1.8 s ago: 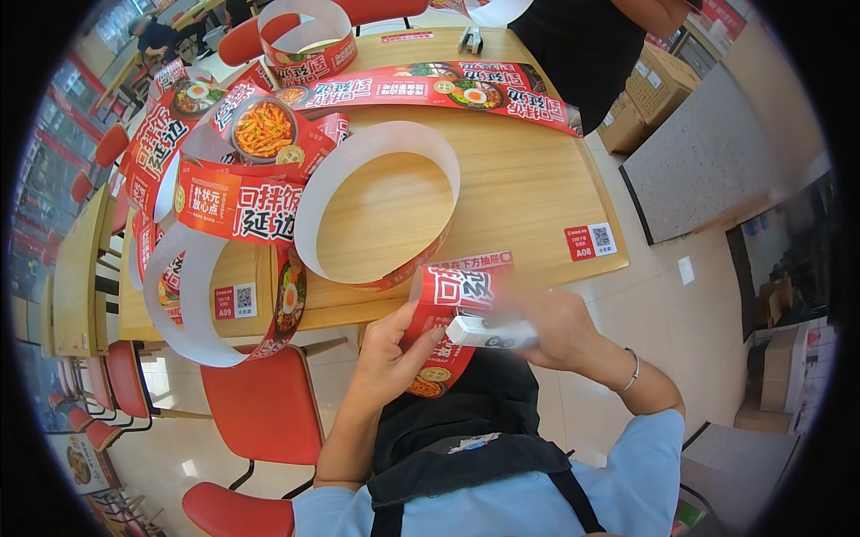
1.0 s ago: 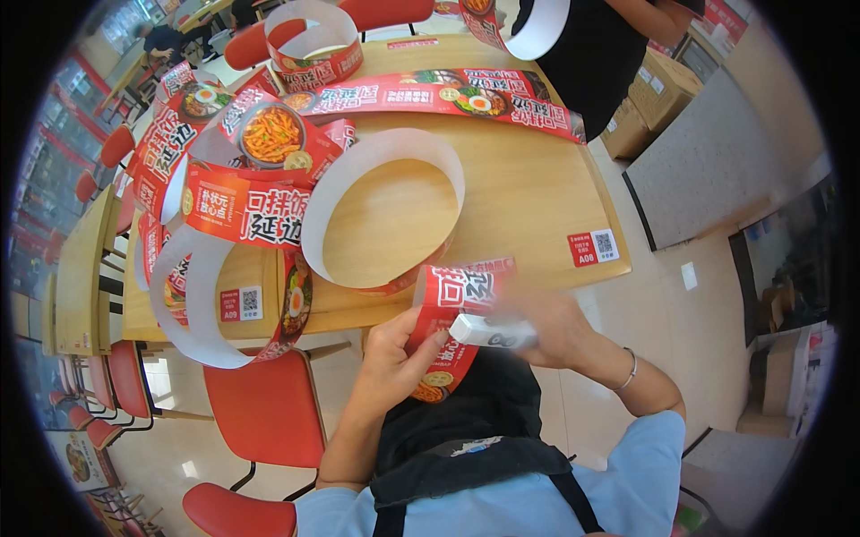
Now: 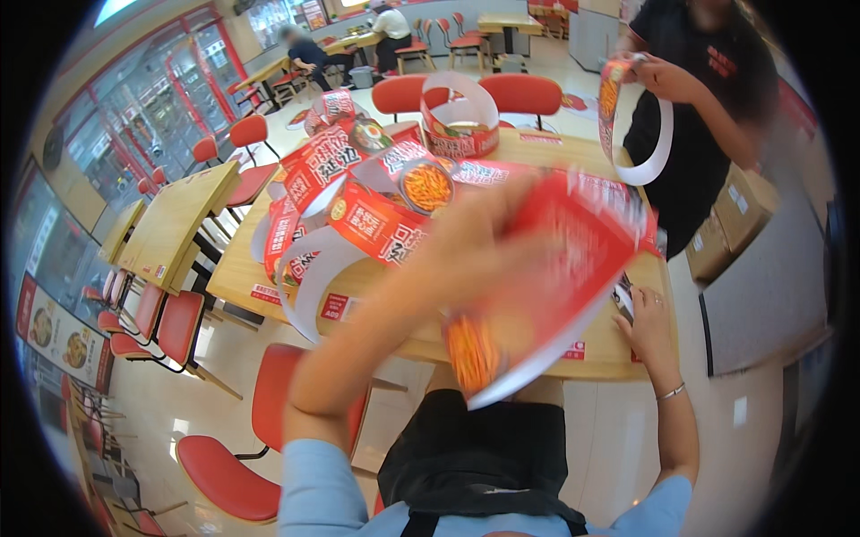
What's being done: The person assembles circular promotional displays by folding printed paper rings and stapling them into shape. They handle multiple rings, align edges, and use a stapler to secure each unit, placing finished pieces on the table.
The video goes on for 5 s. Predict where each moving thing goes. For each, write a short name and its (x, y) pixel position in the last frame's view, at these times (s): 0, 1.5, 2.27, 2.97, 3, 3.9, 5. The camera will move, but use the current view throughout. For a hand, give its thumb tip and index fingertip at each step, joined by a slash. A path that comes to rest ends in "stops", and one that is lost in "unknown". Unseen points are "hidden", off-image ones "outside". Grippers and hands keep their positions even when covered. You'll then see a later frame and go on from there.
white plier stapler: (623, 298) (642, 302) stops
red printed paper band: (544, 285) (356, 127) stops
red printed paper band: (490, 175) (544, 181) (656, 222) (541, 402) (539, 407) (578, 352) (579, 339)
left hand: (549, 244)/(548, 191) (399, 281)/(420, 246) (566, 177)/(580, 169) (364, 303)/(380, 309) (370, 326)/(392, 332) (539, 399)/(537, 376) (547, 354)/(564, 333)
right hand: (621, 319)/(634, 289) (576, 210)/(577, 206) (627, 337)/(626, 317) (668, 359)/(665, 343) (650, 359)/(649, 345) (560, 398)/(573, 378) (574, 369)/(581, 362)

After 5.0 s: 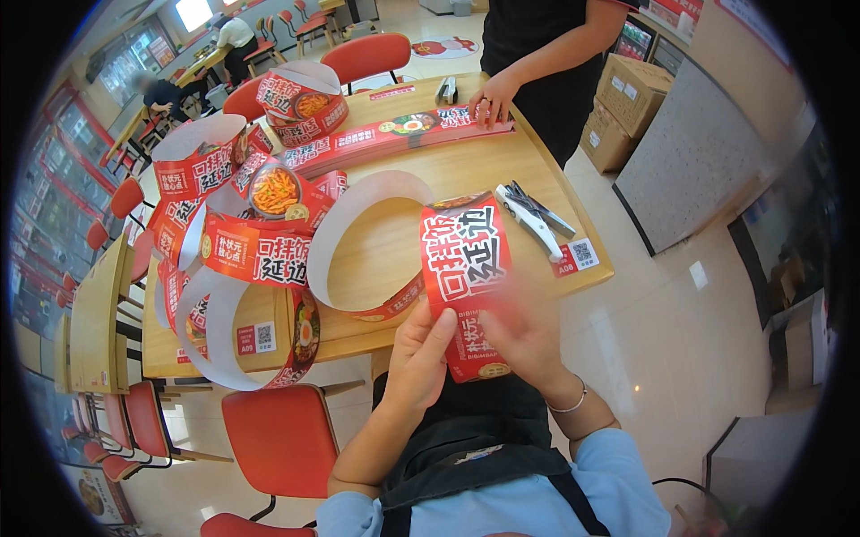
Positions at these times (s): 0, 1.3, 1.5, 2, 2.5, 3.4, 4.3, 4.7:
white plier stapler: (535, 219) (535, 219) (535, 219) (535, 219) (535, 219) (548, 329) (518, 329) (519, 331)
red printed paper band: (468, 286) (465, 280) (476, 274) (479, 273) (470, 270) (465, 280) stops
left hand: (446, 311)/(458, 281) (460, 308)/(458, 274) (467, 305)/(469, 281) (478, 303)/(474, 283) (451, 289)/(460, 279) (439, 304)/(446, 301) (435, 312)/(435, 306) (435, 313)/(433, 307)
right hand: (484, 314)/(489, 305) (497, 292)/(485, 276) (504, 287)/(489, 272) (509, 278)/(490, 266) (504, 273)/(496, 253) (553, 344)/(546, 309) (535, 345)/(523, 307) (536, 349)/(521, 310)

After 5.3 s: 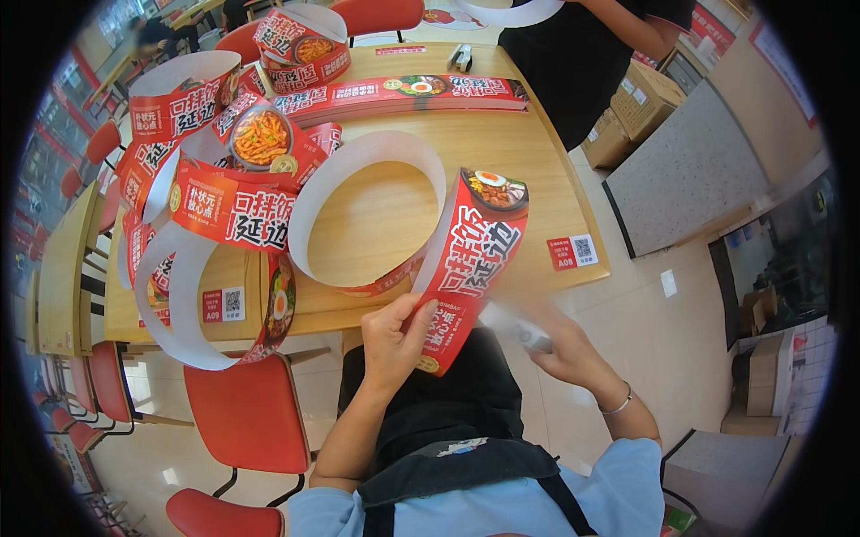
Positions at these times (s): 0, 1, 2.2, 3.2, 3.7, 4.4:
white plier stapler: (517, 328) (519, 338) (513, 334) (512, 344) (576, 312) (511, 326)
left hand: (431, 304)/(430, 296) (434, 315)/(434, 306) (430, 318)/(428, 309) (432, 324)/(430, 317) (432, 311)/(438, 309) (449, 335)/(456, 323)
right hand: (530, 346)/(524, 304) (537, 354)/(529, 310) (535, 354)/(529, 309) (534, 360)/(528, 312) (544, 352)/(535, 314) (504, 369)/(492, 335)

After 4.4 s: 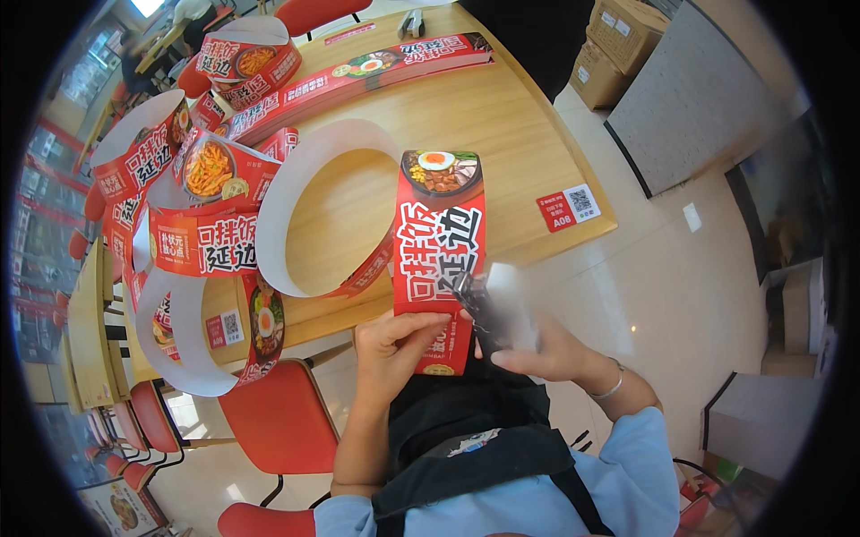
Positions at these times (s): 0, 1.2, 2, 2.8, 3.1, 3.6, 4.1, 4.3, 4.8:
white plier stapler: (494, 311) (497, 336) (492, 334) (510, 326) (551, 167) (511, 151) stops
red printed paper band: (439, 259) (453, 256) (455, 255) (435, 265) (433, 242) (81, 114) (125, 156) (107, 166) (82, 203)
red printed paper band: (356, 71) (356, 71) (356, 71) (356, 71) (356, 71) (356, 71) (347, 81) (351, 86) (339, 88)
left hand: (434, 326)/(439, 313) (444, 330)/(446, 322) (442, 334)/(433, 313) (440, 312)/(407, 253) (446, 227)/(417, 144) (119, 140)/(125, 112) (144, 233)/(144, 214) (141, 250)/(143, 226) (148, 287)/(148, 263)
right hand: (495, 359)/(480, 321) (518, 340)/(506, 290) (513, 336)/(509, 300) (524, 329)/(525, 300) (553, 193)/(563, 159) (454, 109)/(453, 75) (367, 87)/(364, 72) (378, 88)/(377, 76) (372, 88)/(375, 77)

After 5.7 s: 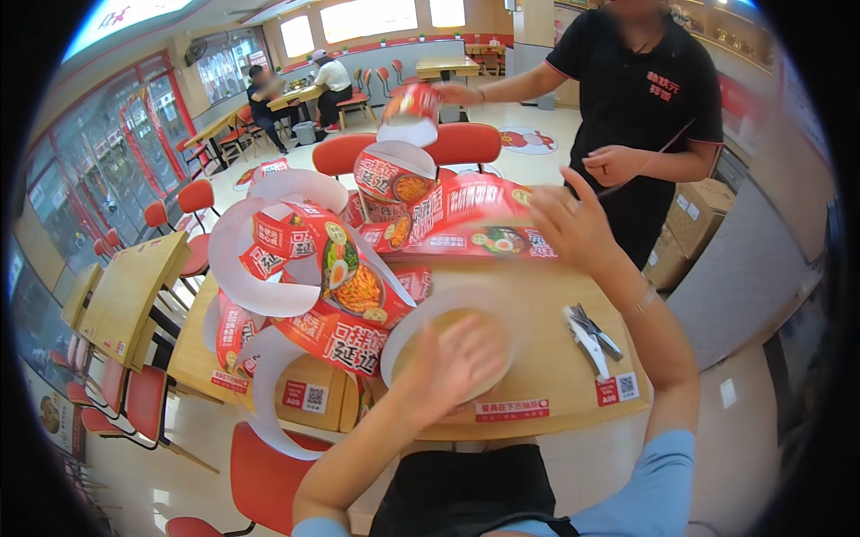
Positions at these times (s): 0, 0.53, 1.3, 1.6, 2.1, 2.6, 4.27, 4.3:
red printed paper band: (302, 262) (302, 262) (256, 390) (241, 354) (229, 340) (235, 351) (251, 357) (251, 357)
red printed paper band: (477, 204) (580, 456) (532, 529) (476, 512) (442, 409) (430, 373) (504, 504) (508, 504)
left hand: (438, 323)/(480, 311) (558, 437)/(567, 432) (271, 399)/(331, 410) (273, 370)/(297, 382) (242, 363)/(272, 364) (278, 397)/(291, 394) (466, 510)/(457, 499) (470, 509)/(462, 497)
right hand: (539, 218)/(537, 211) (686, 458)/(684, 438) (649, 397)/(640, 388) (561, 348)/(546, 331) (447, 368)/(436, 361) (449, 353)/(436, 346) (524, 489)/(524, 480) (524, 488)/(524, 478)

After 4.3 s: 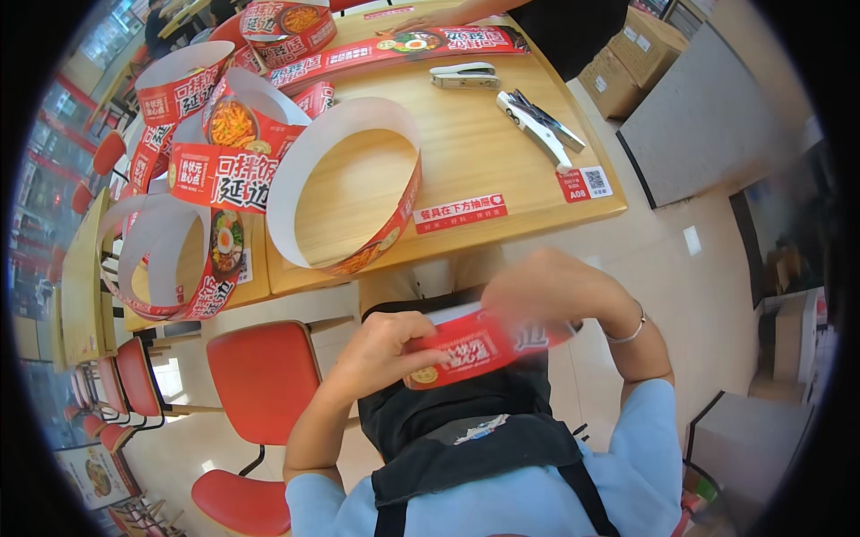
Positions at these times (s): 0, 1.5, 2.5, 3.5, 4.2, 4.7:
red printed paper band: (484, 338) (469, 290) (471, 284) stops
left hand: (441, 355)/(427, 340) (431, 263)/(455, 256) (467, 282)/(464, 249) (472, 282)/(468, 251) (471, 274)/(466, 249) (479, 280)/(465, 247)
right hand: (498, 313)/(495, 300) (494, 301)/(503, 300) (489, 282)/(496, 284) (488, 280)/(498, 282) (494, 270)/(490, 264) (492, 270)/(490, 262)

